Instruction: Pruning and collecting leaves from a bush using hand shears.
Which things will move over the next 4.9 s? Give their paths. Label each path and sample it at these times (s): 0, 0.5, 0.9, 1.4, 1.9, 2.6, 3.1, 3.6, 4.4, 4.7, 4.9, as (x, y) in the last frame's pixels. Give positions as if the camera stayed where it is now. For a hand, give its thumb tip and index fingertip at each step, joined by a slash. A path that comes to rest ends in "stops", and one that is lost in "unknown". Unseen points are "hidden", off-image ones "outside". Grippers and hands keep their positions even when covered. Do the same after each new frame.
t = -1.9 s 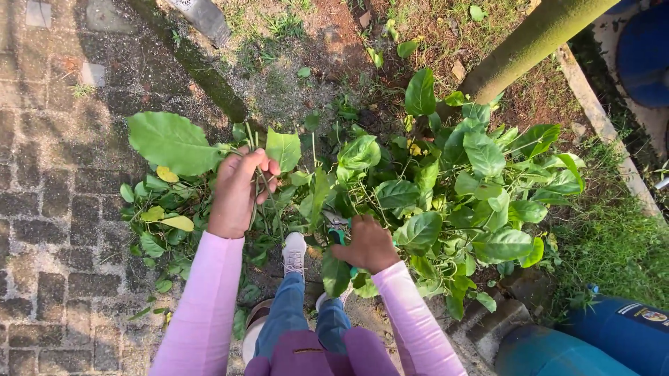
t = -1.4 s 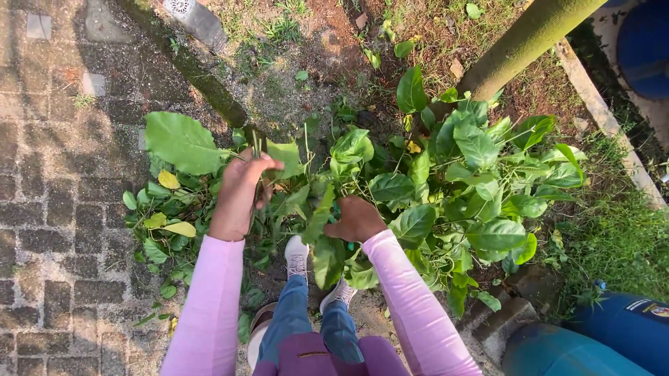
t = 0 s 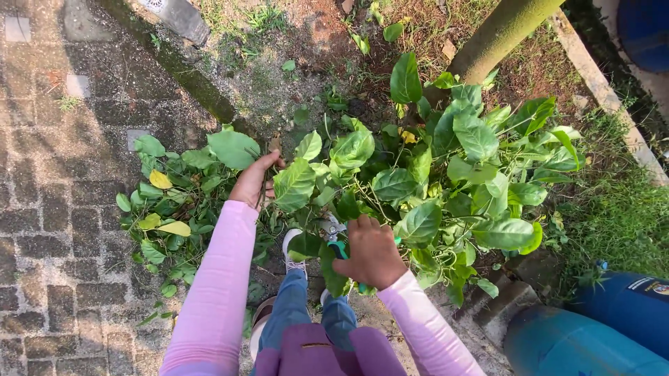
green-handled pruning shears: (339, 243) (341, 242) (329, 251) (327, 243) (339, 244) (327, 228) (337, 220) (389, 235) (419, 303) (381, 329) (344, 310)
bunch of leafy stems: (267, 169) (254, 173) (241, 192) (243, 193) (228, 196) (228, 205) (195, 204) (108, 233) hidden hidden hidden
left hand: (276, 153)/(278, 165) (257, 153)/(260, 165) (240, 174)/(247, 178) (244, 173)/(246, 182) (226, 177)/(229, 187) (227, 186)/(231, 197) (191, 184)/(197, 193) (105, 215)/(111, 223) (269, 240)/(269, 242) (302, 228)/(300, 225) (307, 211)/(305, 202)
right hand: (338, 263)/(357, 234) (340, 261)/(358, 235) (335, 273)/(346, 239) (327, 261)/(341, 239) (342, 270)/(357, 236) (334, 249)/(342, 213) (338, 240)/(348, 207) (386, 258)/(400, 221) (435, 316)/(406, 286) (399, 340)/(367, 325) (360, 309)/(329, 308)

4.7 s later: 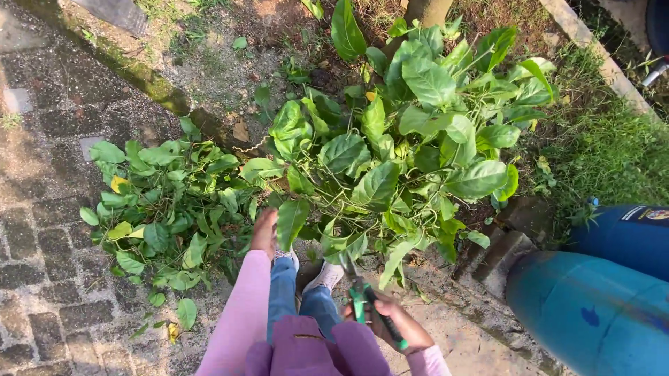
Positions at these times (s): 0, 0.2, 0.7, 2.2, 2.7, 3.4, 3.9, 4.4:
green-handled pruning shears: (362, 296) (322, 283) (309, 253) (348, 281) (321, 276) (316, 255) (322, 268) (343, 298)
dark green leaf sprig: hidden hidden hidden (275, 208) (260, 204) (261, 208) (260, 213) (173, 254)
left hand: (276, 210)/(275, 208) (277, 191)/(275, 183) (272, 200)/(275, 204) (299, 218)/(299, 216) (298, 218)/(296, 208) (299, 216)/(302, 212) (300, 218)/(301, 222) (217, 253)/(218, 259)
right hand: (379, 302)/(349, 294) (337, 278)/(307, 284) (320, 241)/(294, 251) (352, 282)/(338, 279) (328, 266)/(310, 278) (319, 243)/(303, 248) (319, 256)/(310, 260) (334, 288)/(332, 292)

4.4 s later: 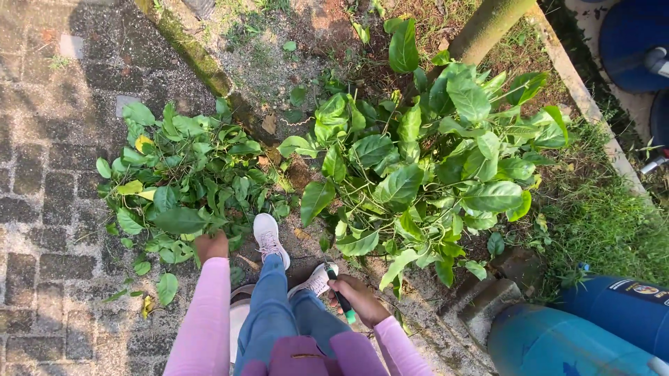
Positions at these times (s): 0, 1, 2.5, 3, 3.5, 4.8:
green-handled pruning shears: (340, 296) (389, 196) (357, 144) (344, 153) (343, 154) (363, 139)
dark green leaf sprig: (180, 220) (176, 183) stops
broad green leaf with stem: hidden hidden hidden (351, 133) (351, 139) (367, 124)
left hand: (221, 231)/(219, 238) (343, 121)/(333, 115) (324, 132)/(326, 138) (333, 120)/(335, 118) (329, 118)/(332, 117) (361, 117)/(353, 126)
right hand: (333, 283)/(329, 288) (404, 194)/(375, 193) (359, 155)/(367, 137) (340, 172)/(363, 151) (343, 171)/(359, 157) (359, 149)/(378, 142)

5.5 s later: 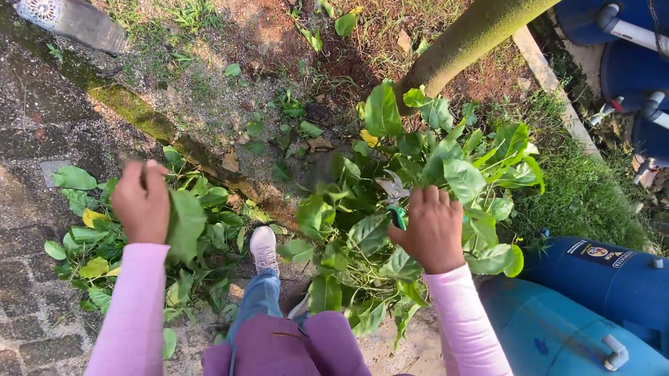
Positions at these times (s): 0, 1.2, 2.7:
green-handled pruning shears: (396, 209) (336, 216) (386, 298)
left hand: (152, 165)/(160, 172) (343, 174)/(339, 177) (374, 132)/(383, 120)
right hand: (393, 229)/(420, 203) (326, 226)/(353, 215) (382, 320)/(387, 284)

